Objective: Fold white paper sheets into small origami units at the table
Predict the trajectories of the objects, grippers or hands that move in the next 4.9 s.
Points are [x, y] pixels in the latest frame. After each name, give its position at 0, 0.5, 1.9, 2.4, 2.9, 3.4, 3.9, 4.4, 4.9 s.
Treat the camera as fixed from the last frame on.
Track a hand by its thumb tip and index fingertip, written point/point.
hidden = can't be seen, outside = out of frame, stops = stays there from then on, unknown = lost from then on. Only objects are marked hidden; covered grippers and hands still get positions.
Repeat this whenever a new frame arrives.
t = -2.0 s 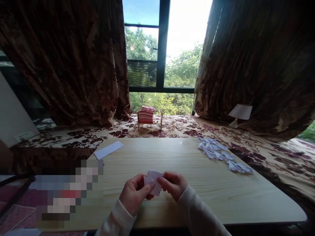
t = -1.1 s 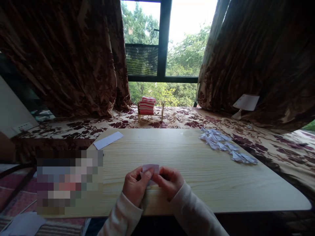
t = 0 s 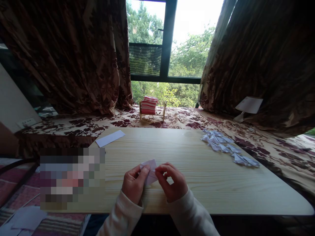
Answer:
small folded white paper: [150, 171] [151, 172] [155, 175] [154, 175] [153, 174] [154, 176] [155, 168] [153, 176] [154, 176]
left hand: [149, 166]/[153, 167] [151, 167]/[154, 168] [157, 172]/[158, 176] [157, 174]/[157, 178] [156, 173]/[157, 177] [157, 174]/[157, 179] [157, 171]/[157, 170] [159, 176]/[159, 179] [160, 176]/[158, 182]
right hand: [159, 173]/[155, 173] [160, 172]/[156, 171] [162, 169]/[160, 171] [162, 169]/[159, 170] [159, 171]/[159, 175] [161, 169]/[160, 176] [162, 167]/[162, 170] [162, 173]/[157, 169] [161, 172]/[157, 170]

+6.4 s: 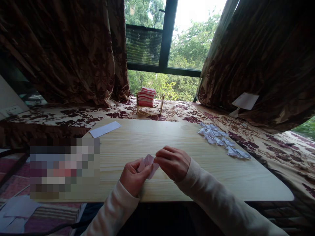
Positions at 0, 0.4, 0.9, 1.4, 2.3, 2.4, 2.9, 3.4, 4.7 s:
small folded white paper: [149, 165] [148, 165] [146, 164] [146, 163] [152, 165] [152, 165] [154, 167] [155, 171] [153, 166]
left hand: [154, 165]/[152, 170] [151, 163]/[151, 170] [150, 162]/[150, 168] [149, 161]/[150, 168] [153, 162]/[153, 169] [154, 163]/[153, 170] [155, 165]/[156, 172] [156, 167]/[156, 177] [156, 162]/[156, 167]

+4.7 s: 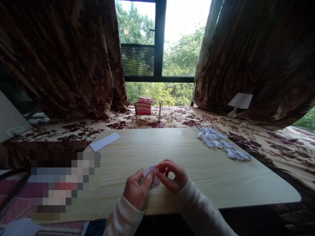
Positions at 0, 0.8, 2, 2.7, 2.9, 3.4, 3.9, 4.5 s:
small folded white paper: [152, 176] [153, 178] [151, 178] [151, 177] [150, 177] [153, 174] [148, 167] [146, 173]
left hand: [154, 172]/[156, 177] [156, 176]/[158, 181] [154, 172]/[158, 175] [152, 173]/[151, 183] [151, 174]/[151, 183] [152, 171]/[153, 177] [141, 165]/[149, 165] [150, 172]/[152, 174]
right hand: [159, 173]/[156, 171] [160, 171]/[159, 177] [157, 176]/[156, 178] [155, 171]/[156, 176] [155, 172]/[156, 177] [159, 168]/[159, 173] [155, 163]/[155, 166] [157, 176]/[153, 166]

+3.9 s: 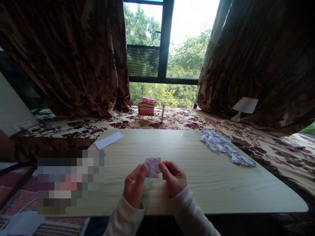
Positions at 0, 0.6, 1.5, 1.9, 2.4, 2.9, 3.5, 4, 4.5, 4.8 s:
small folded white paper: [153, 167] [151, 173] [152, 174] [152, 175] stops
left hand: [147, 164]/[154, 165] [155, 172]/[157, 175] [156, 172]/[157, 175] [156, 173]/[157, 177] [158, 174]/[160, 182] [157, 176]/[160, 185] [160, 175]/[161, 184] stops
right hand: [160, 164]/[160, 166] [162, 177]/[159, 166] [163, 175]/[157, 170] [162, 174]/[157, 174] [164, 173]/[160, 175] [163, 174]/[160, 176] [163, 174]/[161, 177] [165, 171]/[162, 175] [162, 174]/[163, 177] [163, 174]/[163, 177]

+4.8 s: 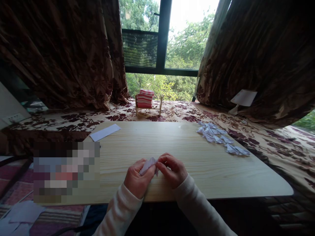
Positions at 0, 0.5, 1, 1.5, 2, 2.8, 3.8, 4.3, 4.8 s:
left hand: [155, 166]/[154, 174] [153, 167]/[154, 175] [152, 167]/[153, 171] [153, 166]/[149, 174] [153, 168]/[150, 175] [153, 168]/[147, 177] [148, 160]/[149, 167] [152, 163]/[152, 169] [154, 167]/[153, 175]

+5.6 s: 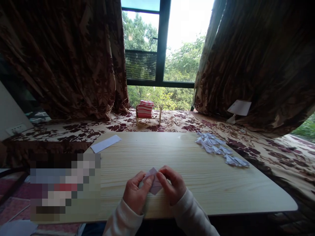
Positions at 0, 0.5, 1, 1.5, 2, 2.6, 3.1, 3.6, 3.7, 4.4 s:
small folded white paper: [153, 181] [151, 184] [152, 189] [152, 186] [154, 184] [147, 179] [147, 178] [148, 183] stops
left hand: [154, 176]/[153, 184] [154, 177]/[154, 186] [155, 181]/[154, 193] [155, 179]/[154, 189] [158, 183]/[158, 185] [148, 175]/[151, 175] [153, 179]/[155, 175] [153, 182]/[154, 187] [155, 182]/[155, 187] [155, 184]/[156, 189]
right hand: [159, 174]/[159, 181] [156, 175]/[156, 182] [155, 178]/[157, 187] [157, 174]/[158, 183] [159, 173]/[159, 181] [155, 180]/[152, 175] [157, 178]/[157, 175] [158, 181]/[157, 181] [160, 182]/[155, 179] [157, 178]/[153, 181]

